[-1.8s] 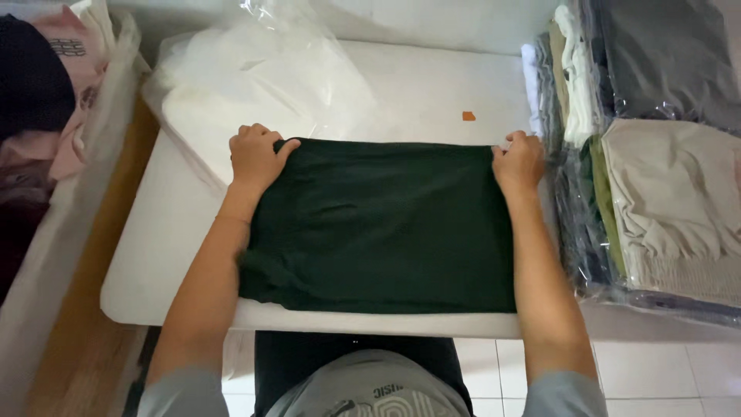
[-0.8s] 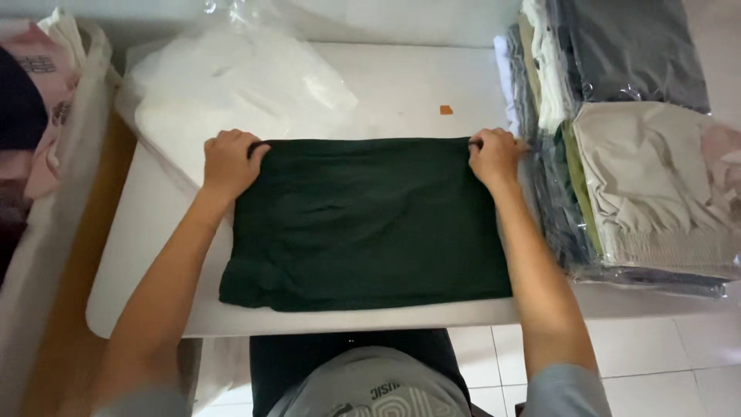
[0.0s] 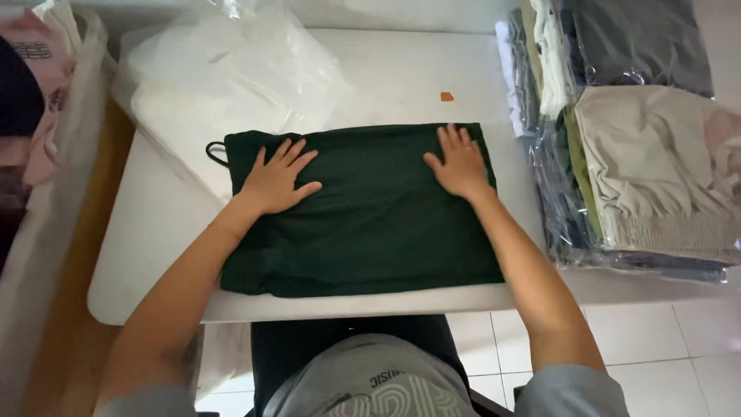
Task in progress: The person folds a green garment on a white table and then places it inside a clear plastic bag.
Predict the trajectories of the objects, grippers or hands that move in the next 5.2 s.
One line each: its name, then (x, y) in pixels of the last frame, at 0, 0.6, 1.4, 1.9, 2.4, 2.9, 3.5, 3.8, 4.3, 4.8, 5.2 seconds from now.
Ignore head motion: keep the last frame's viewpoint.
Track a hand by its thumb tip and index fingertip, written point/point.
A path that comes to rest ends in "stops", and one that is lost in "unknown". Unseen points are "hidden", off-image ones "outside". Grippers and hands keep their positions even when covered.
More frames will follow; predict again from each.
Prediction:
left hand: (321, 184)/(316, 155) (311, 228)/(312, 202) (306, 239)/(301, 233) (287, 328)/(303, 260) (222, 285)/(243, 268) (265, 296)/(275, 276) (328, 264)/(334, 249) (351, 300)/(351, 243) (350, 208)/(355, 205) (377, 141)/(369, 133) (376, 120)/(372, 117)
right hand: (426, 153)/(440, 131) (453, 210)/(467, 178) (432, 288)/(421, 245) (473, 293)/(466, 277) (495, 283)/(485, 280) (473, 297)/(462, 282) (408, 224)/(398, 217) (326, 182)/(312, 167) (394, 267)/(380, 274) (391, 271)/(385, 287) (415, 265)/(425, 271)

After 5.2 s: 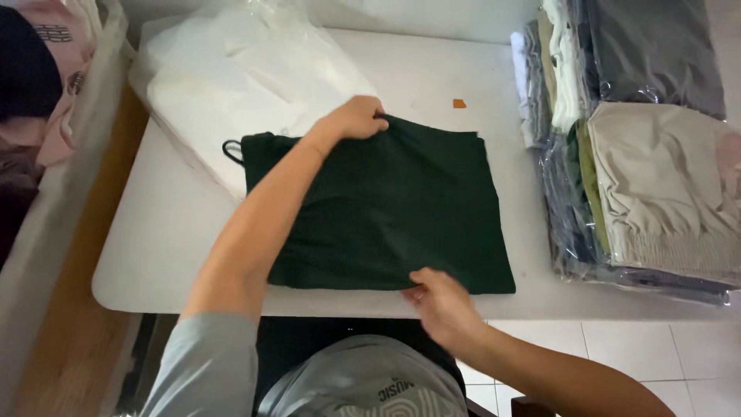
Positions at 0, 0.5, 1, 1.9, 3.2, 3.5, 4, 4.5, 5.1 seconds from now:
dark green shorts: (377, 208) (432, 161) (393, 88) (367, 221) (369, 217) (370, 221) stops
left hand: (386, 124)/(382, 121) (315, 44)/(312, 65) (264, 76)/(259, 62) (284, 273)/(281, 261) (365, 251)/(359, 208) (319, 290)/(320, 245) (291, 283)/(285, 276) (383, 237)/(384, 203) (384, 236)/(387, 203)
right hand: (416, 272)/(426, 278) (589, 163)/(611, 155) (558, 113)/(558, 91) (455, 284)/(456, 275) (399, 248)/(411, 215) (437, 230)/(462, 204) (399, 207)/(417, 179) (357, 149)/(349, 147) (370, 157)/(371, 152)

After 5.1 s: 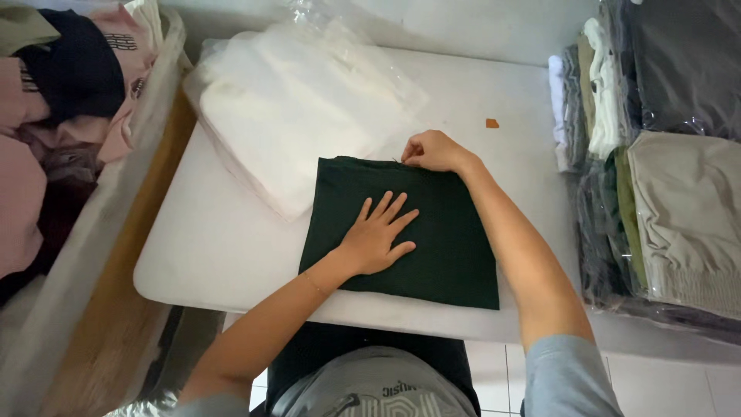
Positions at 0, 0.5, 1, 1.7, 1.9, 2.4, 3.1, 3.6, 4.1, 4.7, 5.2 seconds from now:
dark green shorts: (399, 232) (398, 230) (400, 226) (404, 221) (429, 222) (447, 183) (417, 210) (427, 231) (430, 235) (420, 240) (418, 235)
left hand: (415, 244)/(419, 211) (414, 243)/(418, 211) (413, 222)/(411, 194) (420, 210)/(412, 186) (431, 199)/(428, 178) (415, 159)/(448, 153) (325, 185)/(357, 188) (347, 201)/(349, 161) (378, 264)/(352, 223) (460, 309)/(476, 279) (407, 223)/(401, 186)
right hand: (403, 166)/(404, 161) (401, 173)/(405, 169) (426, 176)/(444, 146) (453, 212)/(452, 212) (475, 190)/(479, 191) (345, 190)/(370, 171) (475, 192)/(491, 185) (476, 188)/(484, 169) (479, 218)/(514, 225) (483, 183)/(496, 176) (438, 214)/(458, 184)

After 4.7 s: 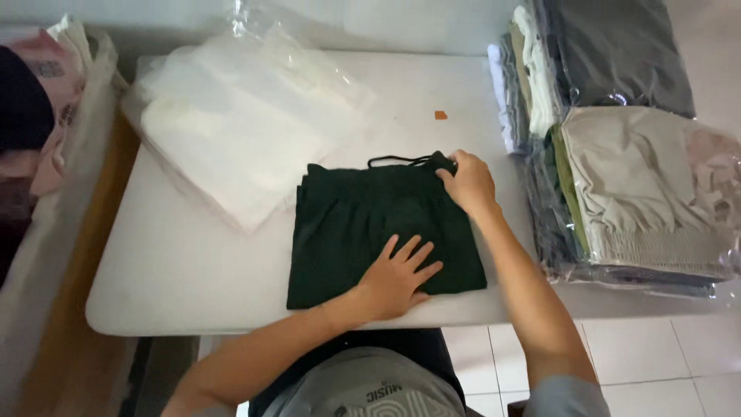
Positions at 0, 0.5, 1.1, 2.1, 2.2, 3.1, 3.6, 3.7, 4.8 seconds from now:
clear plastic bag: hidden hidden (259, 125) (297, 176) (291, 188) (376, 142) (370, 168) (367, 168) (304, 142)
left hand: (427, 296)/(440, 264) (368, 219)/(359, 183) (290, 163)/(271, 143) (206, 131)/(240, 103) (209, 114)/(241, 94) (170, 129)/(278, 114) (251, 135)/(249, 115) (250, 135)/(243, 114) (233, 126)/(223, 153)
right hand: (438, 171)/(450, 163) (398, 206)/(414, 175) (437, 187)/(455, 166) (350, 213)/(355, 146) (344, 272)/(349, 157) (467, 113)/(455, 96) (470, 129)/(465, 129) (463, 127)/(463, 134) (263, 153)/(270, 149)

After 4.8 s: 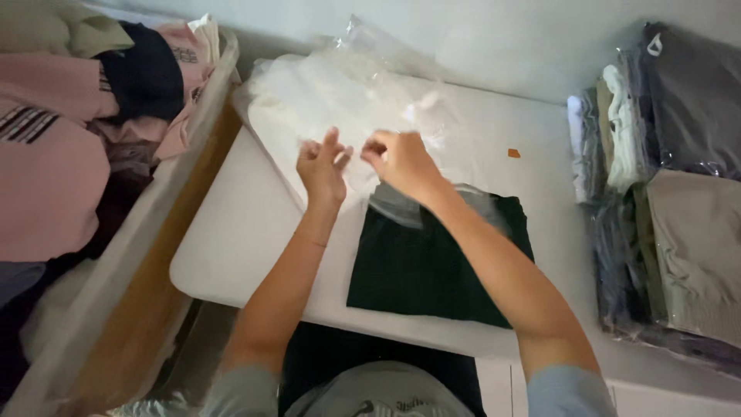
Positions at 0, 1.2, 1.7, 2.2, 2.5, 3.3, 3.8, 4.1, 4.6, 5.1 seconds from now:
dark green shorts: (440, 255) (440, 255) (440, 255) (440, 255) (440, 255) (440, 255) (444, 252) (446, 254) (455, 252) (470, 248)
clear plastic bag: (388, 156) (359, 156) (364, 165) (372, 166) (359, 171) (343, 150) stops
left hand: (334, 131)/(319, 153) (379, 249)/(365, 213) (390, 222)/(386, 212) (409, 247)/(398, 199) (415, 230)/(400, 203) (384, 208)/(366, 176) (371, 251)/(349, 242) (379, 262)/(351, 260) (424, 271)/(414, 250) (471, 319)/(471, 301)
right hand: (360, 158)/(367, 156) (371, 185)/(371, 185) (362, 184)/(350, 183) (405, 204)/(379, 166) (402, 174)/(398, 175) (403, 163)/(399, 166) (509, 233)/(539, 221) (496, 241)/(524, 248) (501, 240)/(505, 207) (435, 256)/(472, 241)

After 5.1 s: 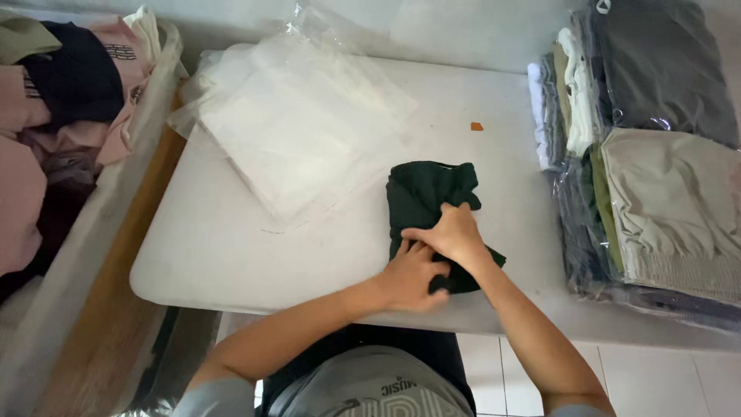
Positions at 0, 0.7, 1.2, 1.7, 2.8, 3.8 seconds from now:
dark green shorts: (438, 226) (441, 232) (496, 226) (420, 205) (403, 178) (359, 209)
clear plastic bag: (301, 137) (301, 137) (301, 143) (347, 160) (401, 191) (365, 215)
left hand: (443, 296)/(443, 279) (402, 195)/(408, 193) (334, 159)/(331, 153) (399, 170)/(435, 148) (377, 284)/(375, 293) (321, 282)/(360, 273)
right hand: (400, 238)/(439, 219) (439, 213)/(460, 202) (511, 193)/(510, 191) (405, 199)/(410, 181) (402, 162)/(402, 144) (350, 175)/(354, 165)

